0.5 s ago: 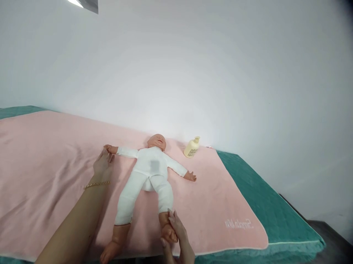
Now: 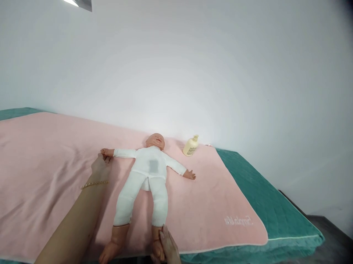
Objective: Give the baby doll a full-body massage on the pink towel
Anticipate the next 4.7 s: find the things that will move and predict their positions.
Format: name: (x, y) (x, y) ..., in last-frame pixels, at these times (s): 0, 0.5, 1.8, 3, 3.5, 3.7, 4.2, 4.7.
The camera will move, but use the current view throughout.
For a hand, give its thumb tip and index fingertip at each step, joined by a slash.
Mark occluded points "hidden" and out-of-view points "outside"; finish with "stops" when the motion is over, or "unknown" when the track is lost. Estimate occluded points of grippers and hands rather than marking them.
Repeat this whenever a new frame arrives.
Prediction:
right hand: (153, 251)/(157, 233) (152, 241)/(161, 222) (166, 189)/(170, 178) (156, 246)/(157, 231) (154, 250)/(157, 235) (153, 251)/(157, 236) (165, 236)/(168, 220) (166, 195)/(168, 181)

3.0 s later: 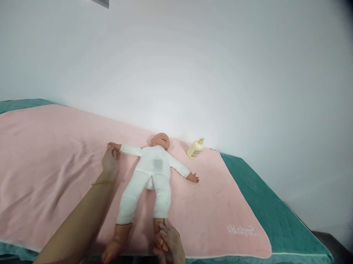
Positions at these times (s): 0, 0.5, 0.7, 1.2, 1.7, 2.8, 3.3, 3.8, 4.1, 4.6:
right hand: (157, 247)/(158, 233) (154, 251)/(159, 236) (153, 252)/(159, 237) (166, 239)/(171, 222) (171, 197)/(173, 183) (170, 197)/(172, 184) (170, 227)/(173, 211) (153, 256)/(157, 241) (147, 260)/(150, 245) (149, 261)/(152, 244)

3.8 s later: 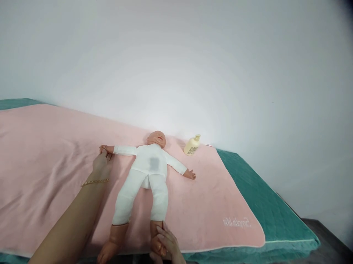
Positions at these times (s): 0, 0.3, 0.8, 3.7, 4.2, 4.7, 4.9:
right hand: (151, 253)/(155, 238) (145, 257)/(148, 243) (147, 258)/(149, 241) (156, 247)/(159, 229) (154, 250)/(156, 234) (163, 234)/(166, 217) (171, 226)/(172, 208)

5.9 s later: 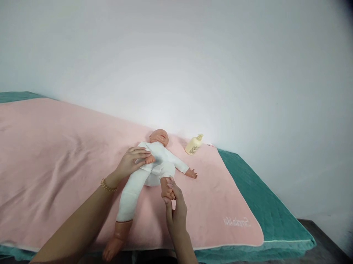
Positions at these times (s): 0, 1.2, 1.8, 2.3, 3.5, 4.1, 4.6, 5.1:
left hand: (147, 160)/(150, 155) (110, 146)/(111, 146) (110, 145)/(113, 147) (130, 144)/(125, 139) (147, 158)/(149, 154) (116, 142)/(116, 140) unknown
right hand: (167, 197)/(168, 185) (154, 249)/(155, 236) (155, 248)/(156, 236) (174, 233)/(172, 217) (176, 199)/(182, 185) (173, 233)/(175, 213) (154, 258)/(159, 237) (158, 256)/(164, 235)

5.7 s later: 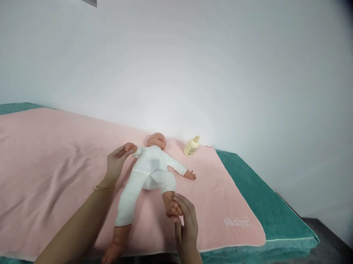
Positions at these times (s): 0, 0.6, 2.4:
left hand: (131, 150)/(130, 145) (146, 164)/(146, 160) (106, 152)/(110, 151)
right hand: (176, 216)/(174, 199) (172, 187)/(170, 175) outside/(158, 239)

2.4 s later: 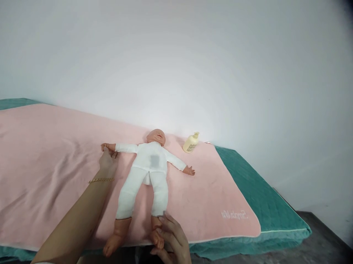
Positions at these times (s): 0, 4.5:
baby doll in white outfit: (149, 164) (185, 194)
left hand: (106, 148)/(110, 147) (194, 184)/(197, 159)

